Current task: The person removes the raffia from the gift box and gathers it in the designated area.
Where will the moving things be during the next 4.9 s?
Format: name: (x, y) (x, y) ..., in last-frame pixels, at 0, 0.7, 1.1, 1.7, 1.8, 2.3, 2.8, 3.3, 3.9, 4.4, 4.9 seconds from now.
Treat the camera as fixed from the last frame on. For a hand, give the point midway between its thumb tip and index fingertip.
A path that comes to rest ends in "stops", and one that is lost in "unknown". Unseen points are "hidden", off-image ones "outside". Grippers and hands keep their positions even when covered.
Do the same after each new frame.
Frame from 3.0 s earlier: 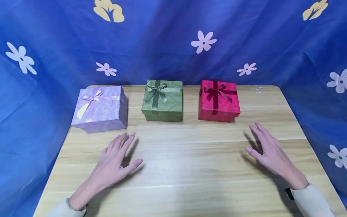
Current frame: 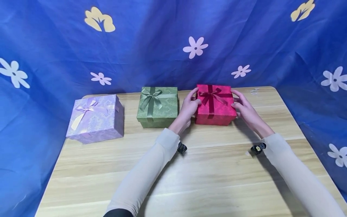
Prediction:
red gift box lid with bow: (216, 101) (217, 100) (217, 98) (219, 97) (219, 97) (222, 101) (226, 105) (229, 110) (233, 121) (228, 134) (221, 139)
left hand: (190, 94) (190, 93) (191, 90) (189, 90) (190, 92) (195, 103) (195, 106) (195, 111) (196, 115) (197, 125) (196, 139)
right hand: (224, 96) (224, 95) (226, 93) (228, 96) (228, 98) (232, 106) (235, 111) (236, 117) (243, 123) (241, 128) (234, 138)

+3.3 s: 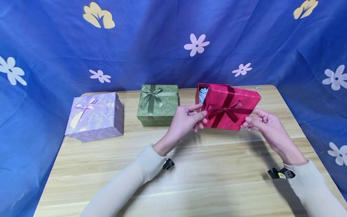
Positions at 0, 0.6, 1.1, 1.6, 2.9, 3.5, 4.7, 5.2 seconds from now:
red gift box lid with bow: (230, 108) (234, 119) (229, 132) (223, 138) (218, 141) stops
light blue raffia bundle: (203, 95) (203, 95) (203, 95) (203, 95) (203, 95) (203, 95) (210, 99) (207, 98)
left hand: (196, 109) (197, 113) (198, 123) (197, 137) (195, 143) (193, 122) (197, 102) (198, 100)
right hand: (238, 115) (245, 121) (243, 126) (235, 136) (227, 140) (231, 110) (201, 97) (197, 98)

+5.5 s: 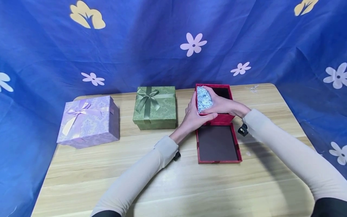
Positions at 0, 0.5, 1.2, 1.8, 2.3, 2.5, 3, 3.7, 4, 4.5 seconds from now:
light blue raffia bundle: (204, 99) (203, 100) (205, 101) (208, 100) (213, 95) (217, 92) (234, 82) (264, 80) (264, 84) (257, 88)
right hand: (192, 98) (191, 101) (192, 102) (195, 98) (201, 90) (205, 85) (225, 72) (258, 70) (260, 74) (255, 79)

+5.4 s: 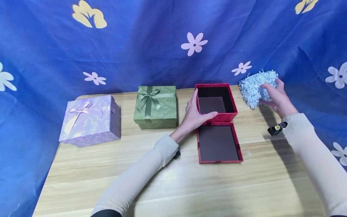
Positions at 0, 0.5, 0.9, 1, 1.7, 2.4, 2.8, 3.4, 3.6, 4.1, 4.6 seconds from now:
left hand: (198, 99) (196, 100) (194, 98) (193, 97) (179, 94) (138, 93) (124, 94) (123, 97) (125, 97) stops
right hand: (262, 81) (265, 84) (267, 87) (264, 88) (246, 92) (216, 95) (197, 96) (169, 101) (167, 100) (164, 99) (165, 98)

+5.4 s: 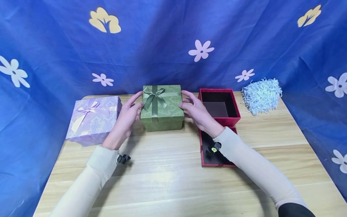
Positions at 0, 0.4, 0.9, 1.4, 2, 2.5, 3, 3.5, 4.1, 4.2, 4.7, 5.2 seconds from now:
green gift box lid with bow: (162, 102) (162, 100) (163, 102) (162, 109) (164, 135) (164, 147) (164, 150) stops
left hand: (133, 97) (134, 101) (133, 104) (130, 112) (127, 127) (130, 150) (133, 154) (133, 154) (133, 148) (132, 145) (133, 125) (139, 112)
right hand: (171, 98) (173, 97) (175, 101) (178, 109) (179, 125) (176, 142) (174, 150) (171, 150) (172, 141) (173, 136) (171, 110) (156, 98)

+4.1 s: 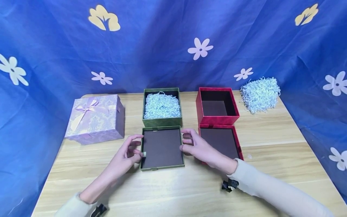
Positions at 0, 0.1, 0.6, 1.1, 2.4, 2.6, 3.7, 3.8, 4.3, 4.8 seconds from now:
light blue raffia bundle: (162, 106) (162, 106) (162, 106) (162, 106) (153, 105) (153, 105) (153, 105) (153, 105) (155, 103) (158, 96)
left hand: (132, 147) (132, 143) (133, 124) (138, 110) (141, 105) (142, 105) (140, 105) stops
right hand: (172, 139) (172, 134) (170, 108) (156, 96) (144, 104) (143, 103) (143, 103) (143, 103) (144, 98) (148, 87)

